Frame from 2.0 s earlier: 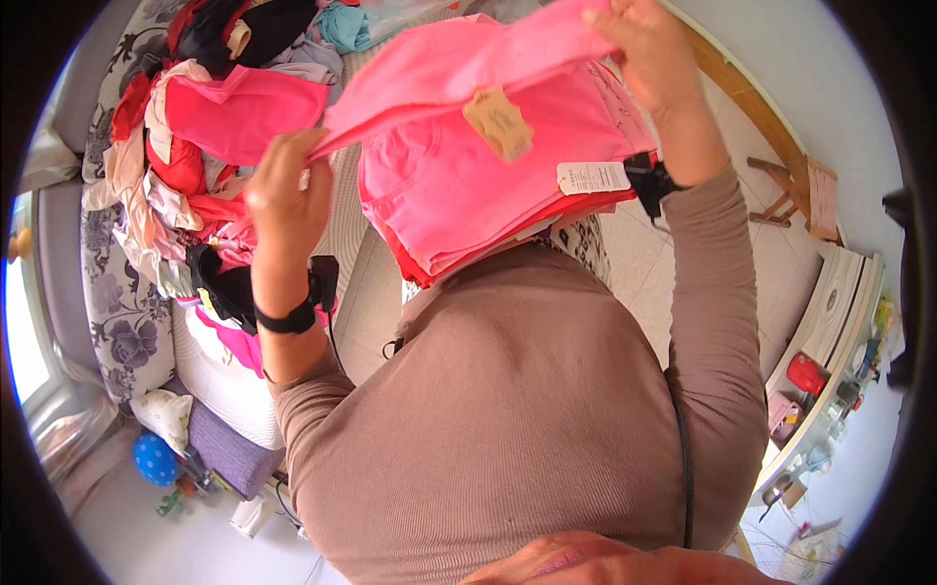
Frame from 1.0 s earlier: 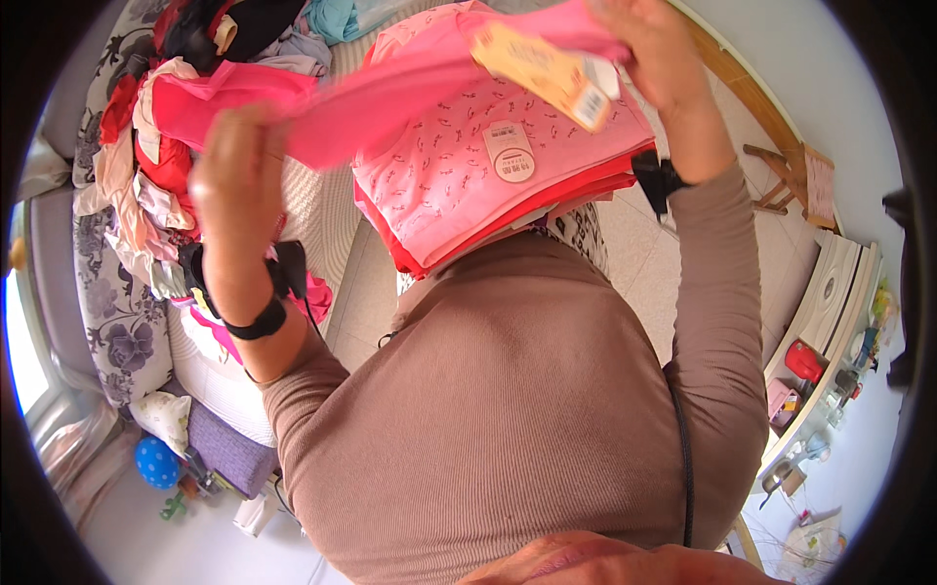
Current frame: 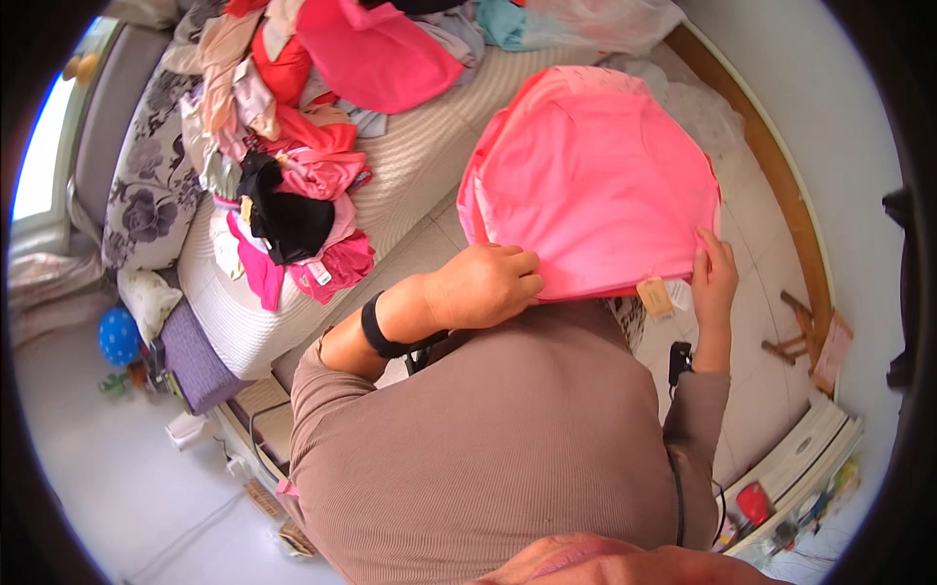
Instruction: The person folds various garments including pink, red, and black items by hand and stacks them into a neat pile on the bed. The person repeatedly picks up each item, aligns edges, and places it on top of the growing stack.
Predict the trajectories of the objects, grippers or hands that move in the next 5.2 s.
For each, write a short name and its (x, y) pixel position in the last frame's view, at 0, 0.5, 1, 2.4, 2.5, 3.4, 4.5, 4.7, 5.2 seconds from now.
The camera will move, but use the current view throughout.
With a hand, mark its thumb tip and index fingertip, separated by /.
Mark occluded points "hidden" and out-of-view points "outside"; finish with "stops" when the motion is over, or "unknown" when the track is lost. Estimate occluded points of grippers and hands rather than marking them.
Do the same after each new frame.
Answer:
hot pink briefs: (378, 56) (378, 56) (426, 59) (602, 191) (602, 186) (605, 175) stops
black briefs with small red print: (290, 219) (290, 219) (290, 219) (290, 219) (290, 219) (290, 219) (285, 193) (292, 195) (263, 201)
left hand: (527, 304)/(523, 288) (391, 36)/(387, 1) (366, 11)/outside (512, 275)/(531, 267) (511, 277)/(531, 269) (273, 193)/(264, 197) (273, 150)/(257, 162) (278, 163)/(272, 170) (201, 163)/(206, 160)
right hand: (700, 250)/(699, 230) (706, 237)/(716, 218) (601, 197)/(620, 130) (712, 270)/(707, 255) (714, 270)/(710, 255) (731, 251)/(723, 234) (715, 249)/(706, 236) (716, 255)/(708, 244) (713, 246)/(702, 235)

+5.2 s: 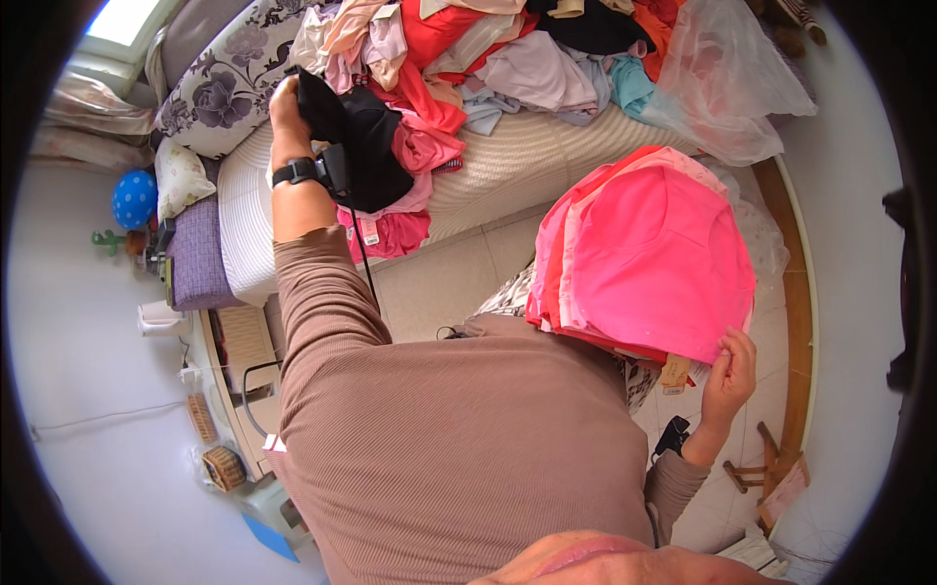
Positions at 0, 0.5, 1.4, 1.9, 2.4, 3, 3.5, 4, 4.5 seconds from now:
black briefs with small red print: (359, 139) (405, 85) (629, 304) (795, 232) (769, 262) (671, 264) stops
left hand: (306, 75)/(312, 75) outside (597, 207)/(655, 162) (710, 223)/(771, 122) (712, 188)/(723, 165) (592, 321)/(626, 311) (569, 334)/(598, 331) (448, 143)/(443, 121) (406, 89)/(383, 85)
right hand: (731, 352)/(726, 339) (728, 355)/(727, 340) (685, 323)/(693, 302) (855, 252)/(861, 245) (842, 246)/(848, 229) (737, 351)/(738, 331) (720, 381)/(722, 337) (739, 368)/(753, 339) (729, 356)/(738, 330)

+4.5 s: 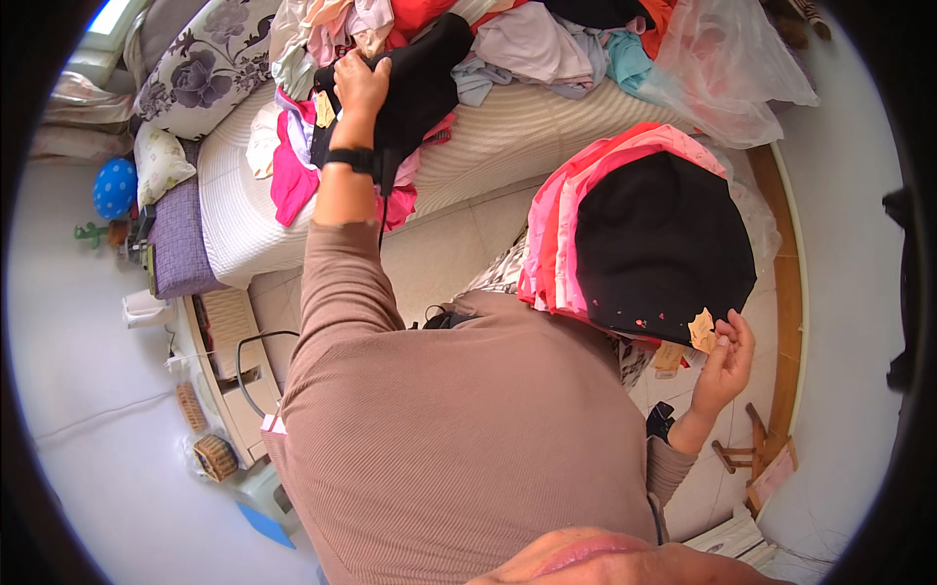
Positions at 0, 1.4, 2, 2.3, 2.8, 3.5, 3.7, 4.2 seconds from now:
black briefs with small red print: (410, 85) (725, 260) (699, 250) (679, 257) (675, 249) (657, 235) stops
black briefs with small red print: hidden (368, 111) (368, 111) (368, 111) (368, 111) (368, 111) (374, 108) (345, 88)
left hand: (392, 60)/(367, 56) (516, 75)/(543, 78) (582, 253)/(585, 263) (565, 276)/(559, 285) (576, 286)/(547, 293) (428, 135)/(413, 112) (412, 124)/(402, 114) (266, 25)/(268, 17)
right hand: (725, 339)/(734, 314) (724, 334)/(740, 286) (760, 321)/(757, 289) (719, 340)/(732, 309) (734, 337)/(734, 322) (733, 294)/(741, 275) (730, 298)/(736, 281) (682, 278)/(706, 238)

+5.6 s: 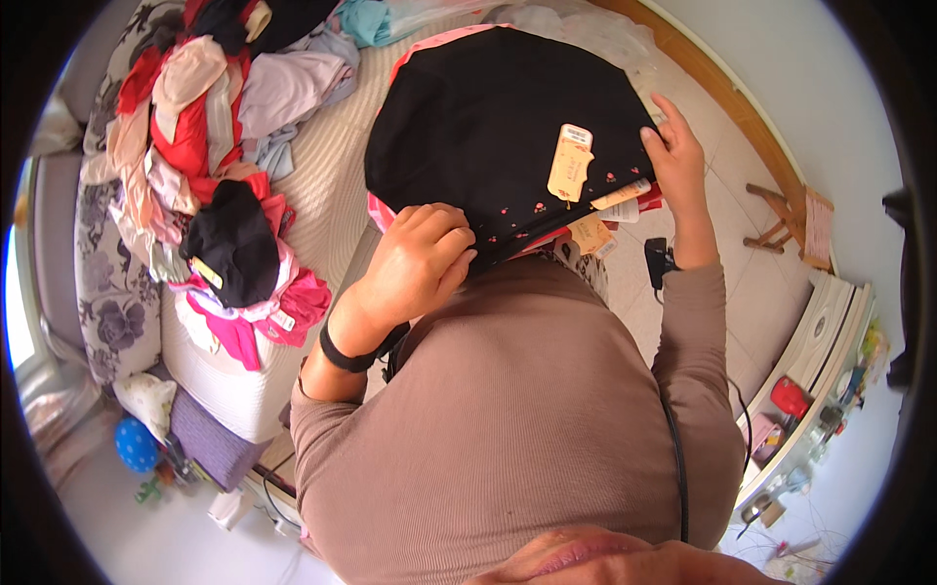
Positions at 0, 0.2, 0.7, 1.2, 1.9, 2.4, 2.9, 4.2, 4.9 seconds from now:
black briefs with small red print: (505, 139) (511, 126) (513, 119) (513, 119) (513, 119) hidden hidden hidden hidden
black briefs with small red print: (234, 241) (234, 241) (234, 241) (167, 257) (232, 294) (511, 137) (507, 140) (503, 126) (503, 126)
left hand: (472, 258)/(474, 240) (482, 262)/(477, 243) (284, 220)/(258, 206) (124, 273)/(114, 269) (197, 335)/(135, 351) (458, 195)/(454, 146) (441, 238)/(440, 226) (371, 220)/(366, 197) (276, 215)/(270, 214)
right hand: (642, 134)/(649, 101) (644, 142)/(645, 113) (644, 137)/(639, 112) (611, 138)/(601, 112) (521, 197)/(505, 179) (632, 152)/(639, 118) (650, 138)/(655, 102) (584, 162)/(563, 135) (587, 162)/(570, 135)

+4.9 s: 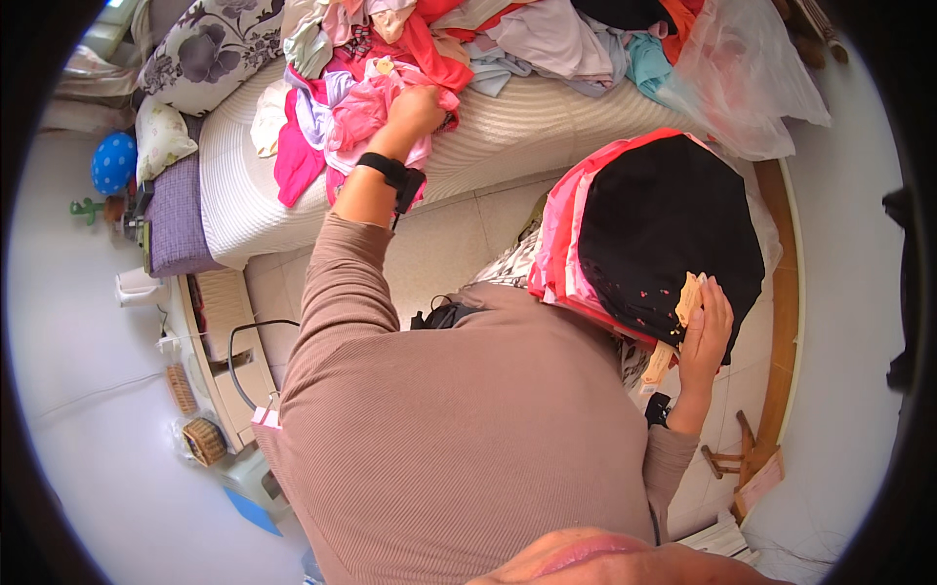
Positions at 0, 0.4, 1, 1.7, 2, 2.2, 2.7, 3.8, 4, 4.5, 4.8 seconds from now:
coral pink speckled briefs: (381, 105) (346, 58) (459, 34) (665, 111) (705, 279) (706, 264) (688, 245) (669, 244) stops
light pink briefs: (394, 119) (394, 119) (394, 119) (394, 119) (394, 119) (394, 119) (394, 119) (394, 119) (394, 119) (393, 114) (347, 81)
left hand: (436, 110)/(431, 104) (324, 18)/(325, 18) outside (759, 6)/outside (796, 291)/(821, 290) (670, 264)/(702, 257) (581, 249)/(592, 241) (583, 262)/(595, 241) (488, 135)/(487, 115) (381, 99)/(380, 95) (282, 6)/(277, 14)
right hand: (700, 310)/(704, 284) (698, 308)/(704, 281) (711, 251)/(741, 201) (591, 227)/(592, 228) (609, 300)/(606, 275) (632, 372)/(629, 349) (736, 310)/(749, 289) (713, 311)/(719, 293) (717, 317)/(721, 300) (721, 323)/(727, 307) (722, 324)/(729, 308)

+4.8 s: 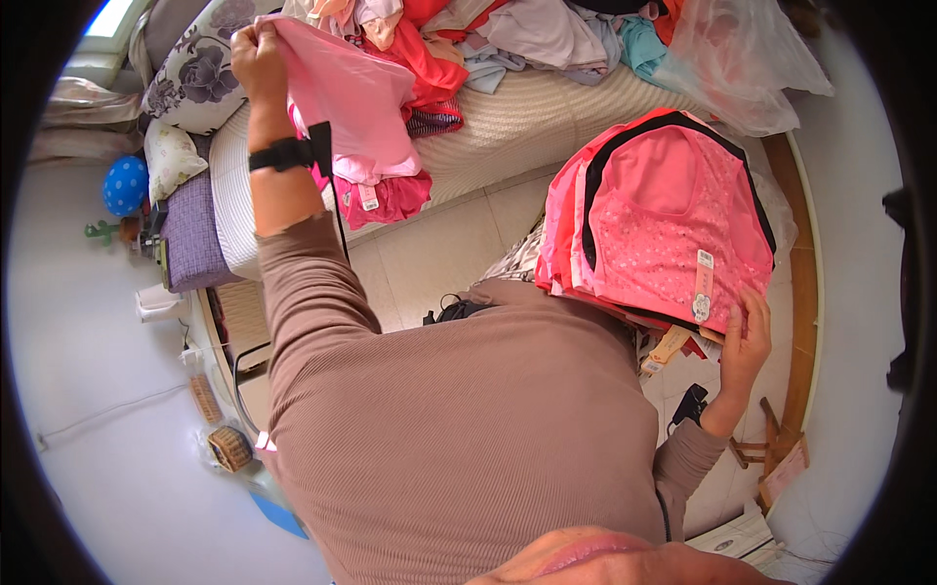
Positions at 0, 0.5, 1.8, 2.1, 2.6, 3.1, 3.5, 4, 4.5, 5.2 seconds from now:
light pink briefs: (344, 91) outside (717, 27) (696, 234) (676, 239) (682, 224) stops
light pink briefs: hidden (383, 128) (383, 128) (383, 128) (383, 128) (383, 128) (374, 119) (581, 262) (570, 286) (750, 111)
left hand: (272, 24)/(269, 33) outside outside (600, 270)/(617, 271) (572, 274)/(599, 270) (365, 89)/(347, 77) (340, 87)/(349, 80) (475, 278)/(501, 301) (520, 316)/(546, 328) outside
right hand: (737, 308)/(743, 291) (737, 251)/(763, 209) (878, 221)/(878, 201) (768, 327)/(767, 298) (749, 341)/(762, 310) (749, 335)/(756, 316) (749, 322)/(752, 301) (665, 263)/(679, 202) (628, 355)/(627, 306) (896, 229)/(895, 207)

